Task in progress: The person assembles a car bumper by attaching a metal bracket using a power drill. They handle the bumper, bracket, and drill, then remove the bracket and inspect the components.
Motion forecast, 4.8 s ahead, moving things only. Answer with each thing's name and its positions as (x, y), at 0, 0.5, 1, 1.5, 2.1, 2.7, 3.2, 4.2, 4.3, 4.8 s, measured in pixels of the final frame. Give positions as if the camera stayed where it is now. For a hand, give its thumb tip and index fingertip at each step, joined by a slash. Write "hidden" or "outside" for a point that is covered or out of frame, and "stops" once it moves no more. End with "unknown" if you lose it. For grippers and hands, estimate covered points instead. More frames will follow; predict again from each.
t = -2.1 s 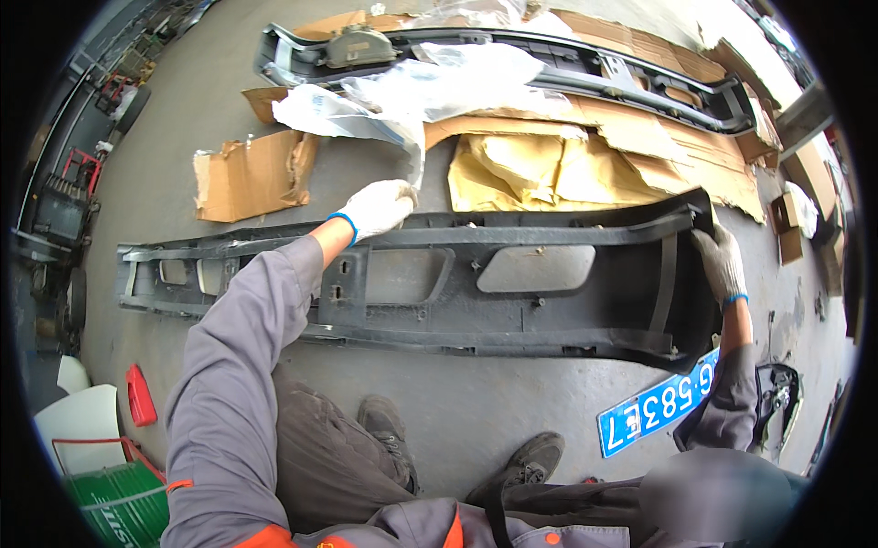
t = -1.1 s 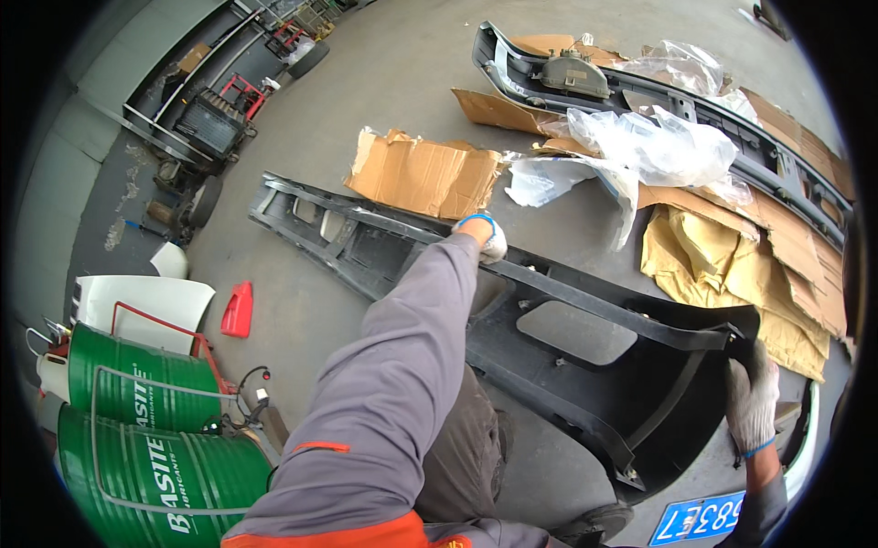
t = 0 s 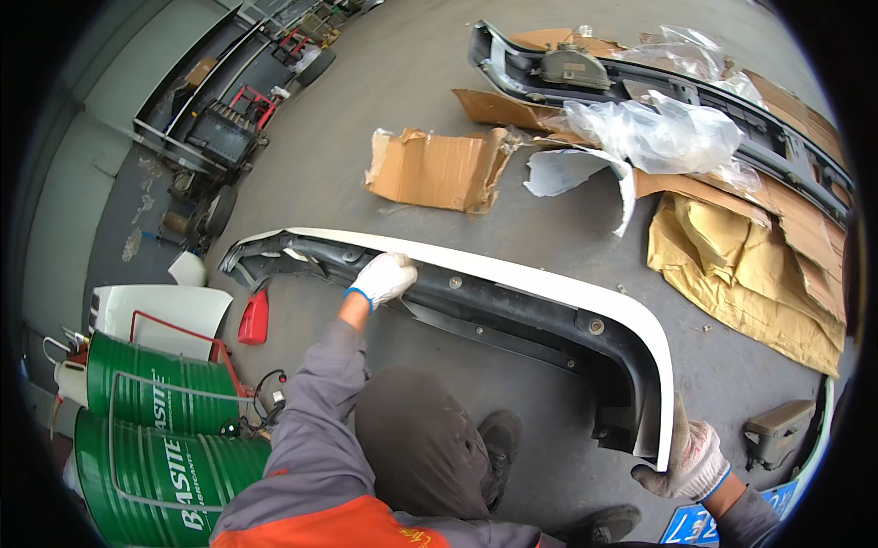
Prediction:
white car bumper with black inside: (466, 288) (365, 282) (341, 275) (325, 298) stops
handful of bolts and fasteners: hidden hidden hidden hidden hidden (622, 272) (616, 261) (678, 243) hidden hidden
left hand: (409, 274)/(410, 277) (348, 263)/(352, 259) (440, 268)/(443, 263) (411, 326)/(409, 330) (640, 483)/(640, 468) (636, 224)/(652, 254) (606, 206)/(647, 237) (682, 257)/(674, 250) (669, 255)/(663, 244) (622, 229)/(612, 227)
right hand: (644, 473)/(671, 387) (491, 413)/(501, 349) (442, 386)/(427, 347) (697, 280)/(704, 276) (708, 330)/(706, 325) (665, 301)/(664, 286) (614, 289)/(614, 288) (700, 241)/(683, 237) (680, 250)/(673, 245) (652, 225)/(651, 221)

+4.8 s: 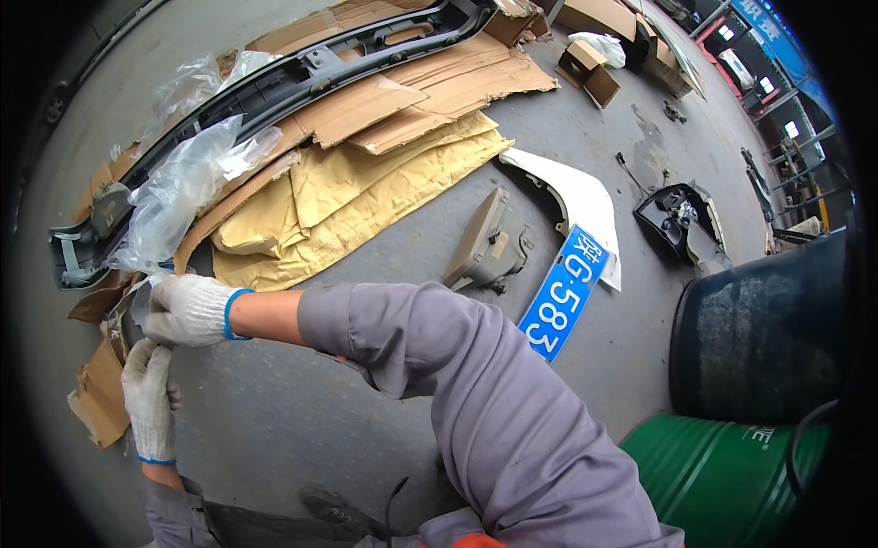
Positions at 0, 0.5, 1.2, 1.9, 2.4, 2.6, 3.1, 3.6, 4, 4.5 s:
small metal clip: hidden hidden (157, 369) (158, 387) hidden hidden hidden (342, 347) stops
left hand: (160, 346)/(164, 344) (171, 353)/(178, 360) (169, 379)/(164, 363) (171, 396)/(176, 387) (180, 405)/(177, 395) (190, 389)/(193, 380) (232, 405)/(233, 395) (233, 404)/(235, 396) (230, 390)/(230, 382) (202, 381)/(200, 359)
right hand: (156, 332)/(165, 319) (169, 344)/(176, 332) (184, 362)/(172, 347) (177, 390)/(181, 372) (180, 396)/(183, 385) (192, 379)/(200, 365) (354, 357)/(359, 352) (345, 333)/(356, 322) (291, 313)/(283, 307) (213, 380)/(170, 339)

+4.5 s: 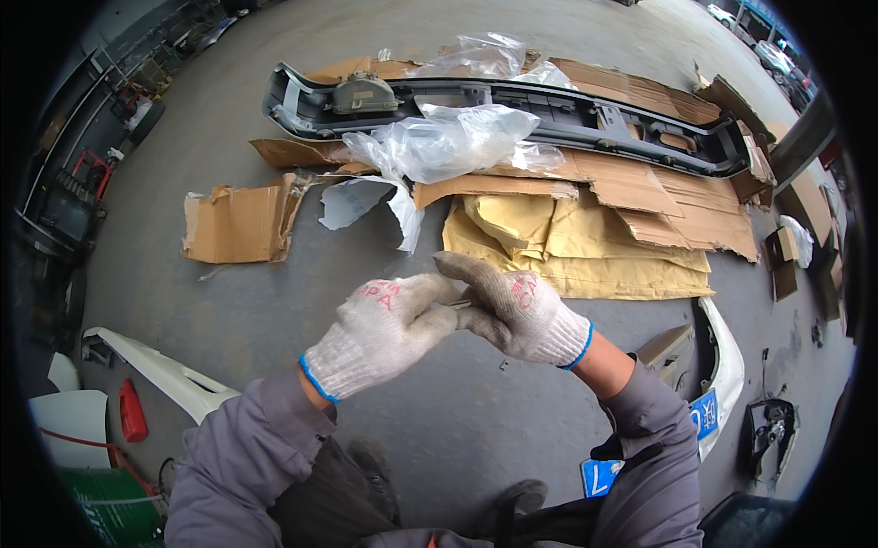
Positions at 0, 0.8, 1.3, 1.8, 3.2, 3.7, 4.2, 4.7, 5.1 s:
red and black cordless drill: hidden hidden hidden hidden (567, 542) (578, 506) (589, 456) (537, 405) (530, 371)
small metal clip: (460, 304) hidden hidden hidden hidden (482, 348) stops
left hand: (452, 316)/(451, 295) (404, 311)/(402, 304) (444, 329)/(440, 328) (464, 360)/(451, 354) (460, 333)/(451, 328) (477, 349)/(465, 345) (468, 339)/(457, 334) (483, 347)/(474, 335) (488, 349)/(480, 344)
right hand: (456, 322)/(446, 259) (445, 334)/(445, 324) (461, 345)/(458, 332) (482, 394)/(490, 390) (618, 532)/(619, 538) (592, 508)/(603, 498) (564, 486)/(586, 469) (522, 431)/(539, 419) (529, 401)/(545, 381)

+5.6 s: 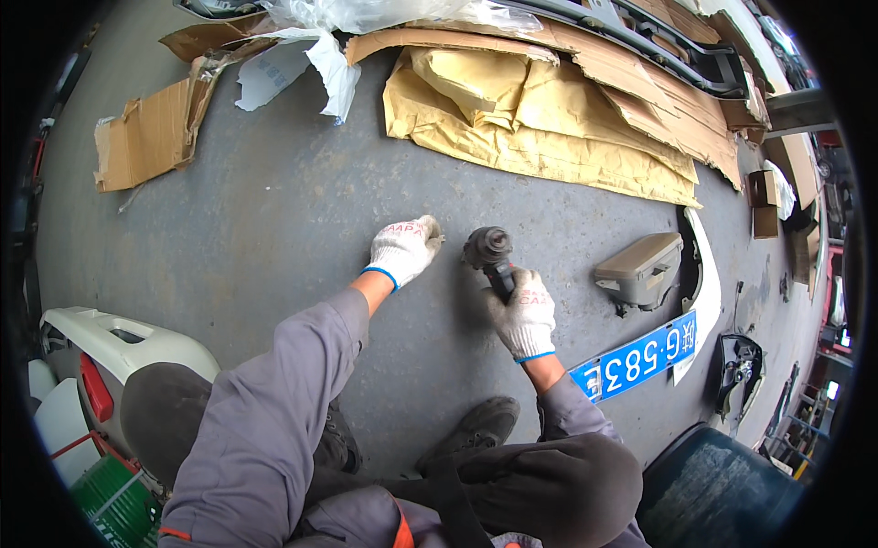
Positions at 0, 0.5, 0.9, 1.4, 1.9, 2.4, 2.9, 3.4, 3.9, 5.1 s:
red and black cordless drill: (491, 258) (485, 265) (481, 249) (456, 240) (457, 230) (528, 349) (551, 452) (543, 451) stops
blue license plate: (638, 360) (638, 360) (638, 360) (638, 360) (638, 360) (638, 360) (638, 360) (628, 363) (595, 410) (595, 410)
grey fog lamp housing: (641, 271) (641, 271) (641, 271) (641, 271) (641, 271) (641, 271) (641, 271) (641, 271) (641, 271) outside
left hand: (440, 238)/(432, 233) (438, 239)/(432, 232) (423, 238)/(418, 230) (429, 238)/(418, 234) (430, 237)/(417, 233) (434, 239)/(422, 229) (463, 247)/(449, 231) (489, 267)/(488, 272) (486, 254)/(482, 261) unknown
right hand: (492, 294)/(511, 270) (485, 301)/(504, 276) (482, 285)/(501, 261) (468, 277)/(482, 253) (469, 266)/(486, 247) (513, 376)/(531, 362) (526, 476)/(525, 477) (628, 371)/(632, 383) (656, 366)/(668, 370) (736, 7)/(746, 3)

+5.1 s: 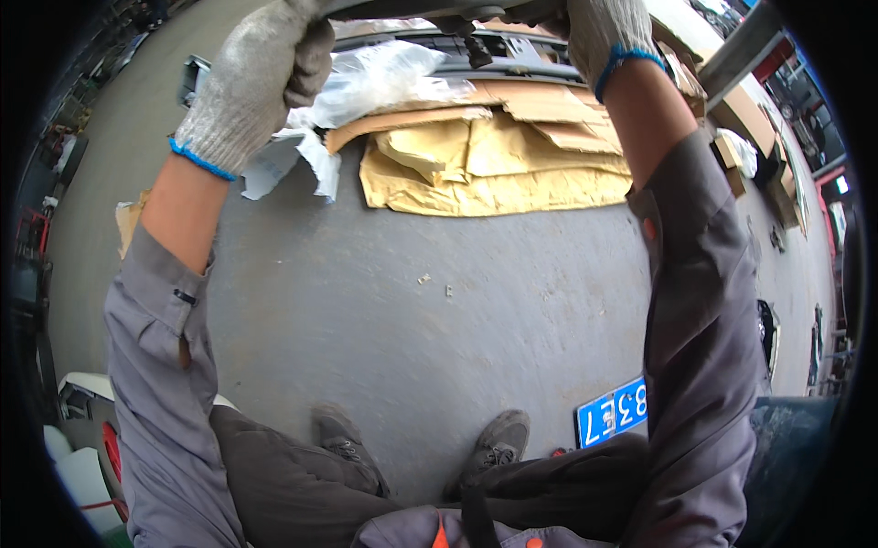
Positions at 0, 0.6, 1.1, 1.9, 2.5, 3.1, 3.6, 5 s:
grey fog lamp housing: (460, 14) outside (574, 8) outside outside outside outside outside
right hand: (580, 10)/outside outside (608, 16)/(619, 10) outside outside outside outside (712, 31)/(709, 10)

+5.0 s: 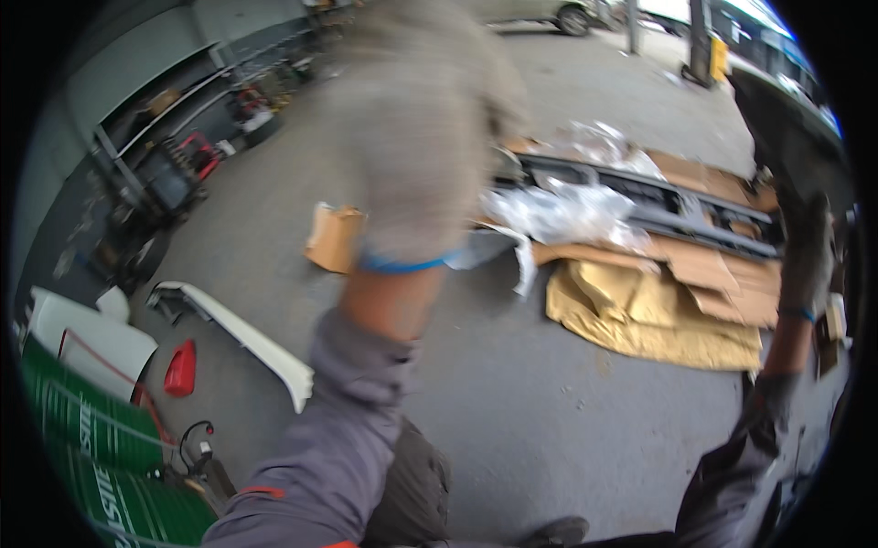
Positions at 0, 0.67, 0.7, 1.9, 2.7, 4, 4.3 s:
grey fog lamp housing: (793, 137) (775, 127) (771, 128) (778, 162) (827, 171) (722, 174) (719, 168)
left hand: (487, 34)/(504, 1) (491, 99)/(492, 112) (487, 115)/(487, 127) (505, 178)/(506, 181) (519, 179)/(521, 183) (626, 170)/(633, 218) (618, 159)/(610, 202)
right hand: (808, 209)/(809, 185) (800, 199)/(801, 178) (794, 198)/(799, 176) (833, 202)/(808, 188) unknown

